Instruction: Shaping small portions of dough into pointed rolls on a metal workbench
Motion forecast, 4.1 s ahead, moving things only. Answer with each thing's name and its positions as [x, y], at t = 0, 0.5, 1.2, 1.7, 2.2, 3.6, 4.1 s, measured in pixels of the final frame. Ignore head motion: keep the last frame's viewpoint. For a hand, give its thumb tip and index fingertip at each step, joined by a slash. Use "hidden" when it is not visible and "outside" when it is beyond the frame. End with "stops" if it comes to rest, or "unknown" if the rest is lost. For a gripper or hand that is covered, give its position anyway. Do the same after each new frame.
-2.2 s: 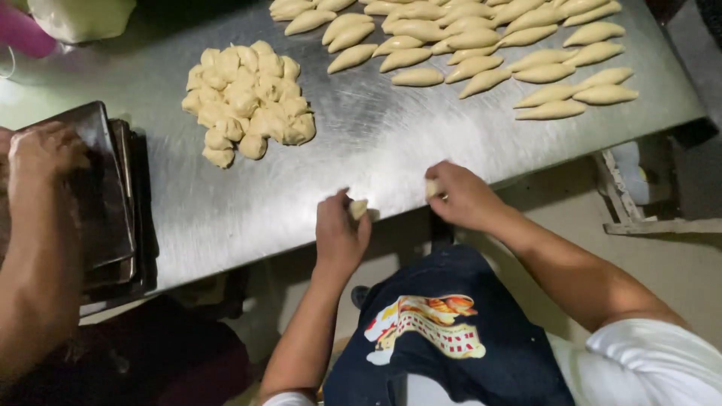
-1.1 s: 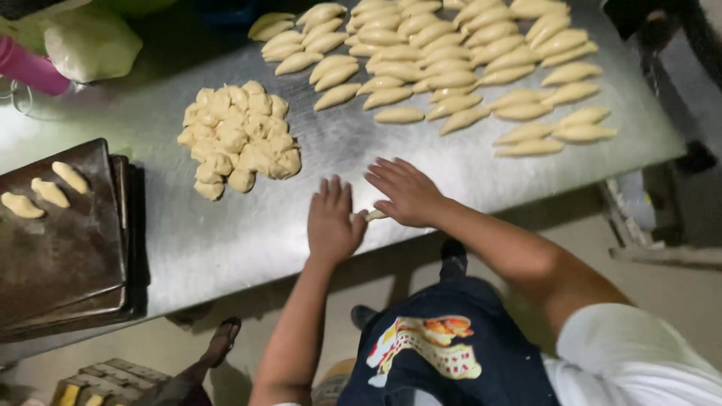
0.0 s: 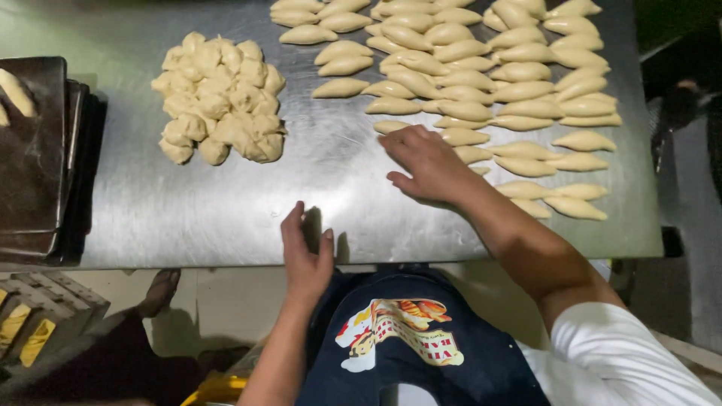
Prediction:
small dough roll: [424, 215] [458, 192] stops
small dough roll: [425, 202] [452, 174] stops
small dough roll: [176, 150] [176, 150] [177, 146] [248, 234] [332, 221] hidden hidden
left hand: [327, 233]/[298, 203] [194, 180]/[160, 152] [179, 157]/[146, 128] [255, 238]/[228, 231] [334, 231]/[323, 198] [317, 190]/[303, 184] [298, 255]/[284, 217]
right hand: [391, 178]/[382, 145] [273, 162]/[262, 128] [263, 178]/[250, 144] [331, 224]/[327, 190] [326, 221]/[333, 210] [323, 206]/[341, 196] [337, 254]/[340, 228]

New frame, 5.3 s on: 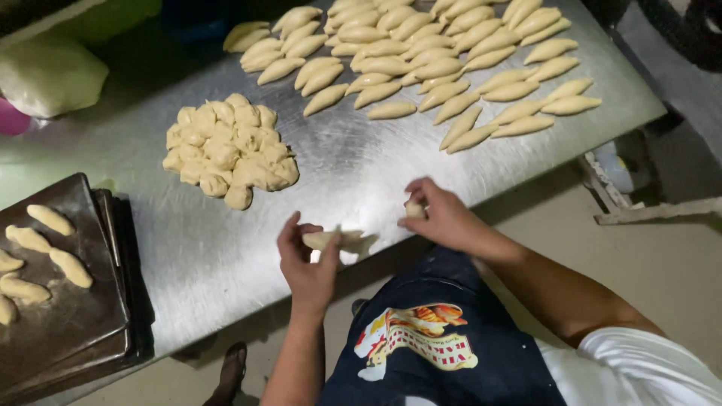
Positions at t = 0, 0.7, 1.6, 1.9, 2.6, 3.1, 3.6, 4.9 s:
small dough roll: [331, 239] hidden [334, 224] [543, 161] [526, 142] stops
small dough roll: [415, 210] [384, 196] [480, 205] [621, 121] [588, 117] stops
left hand: [340, 239]/[292, 215] [296, 149]/[251, 138] [348, 225]/[330, 215] [527, 175]/[532, 149] [323, 218]/[301, 209] [252, 207]/[231, 204] [251, 193]/[213, 195] [358, 230]/[330, 199]
right hand: [406, 225]/[409, 189] [349, 191]/[327, 155] [484, 214]/[484, 196] [632, 125]/[631, 114] [438, 155]/[438, 135] [219, 200]/[187, 200] [304, 171]/[291, 176] [362, 216]/[364, 189]

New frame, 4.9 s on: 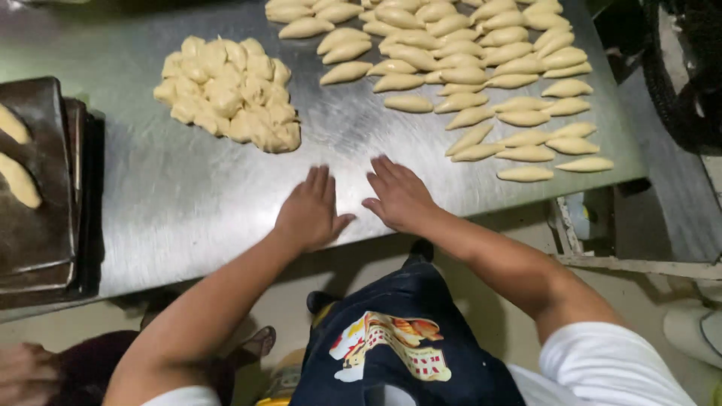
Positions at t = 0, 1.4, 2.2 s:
small dough roll: hidden [308, 182] [333, 221]
small dough roll: hidden [367, 182] [395, 199]
left hand: [356, 214]/[332, 177] [284, 154]/[239, 124] [323, 233]/[313, 212]
right hand: [363, 201]/[369, 175] [354, 147]/[359, 107] [401, 197]/[402, 181]

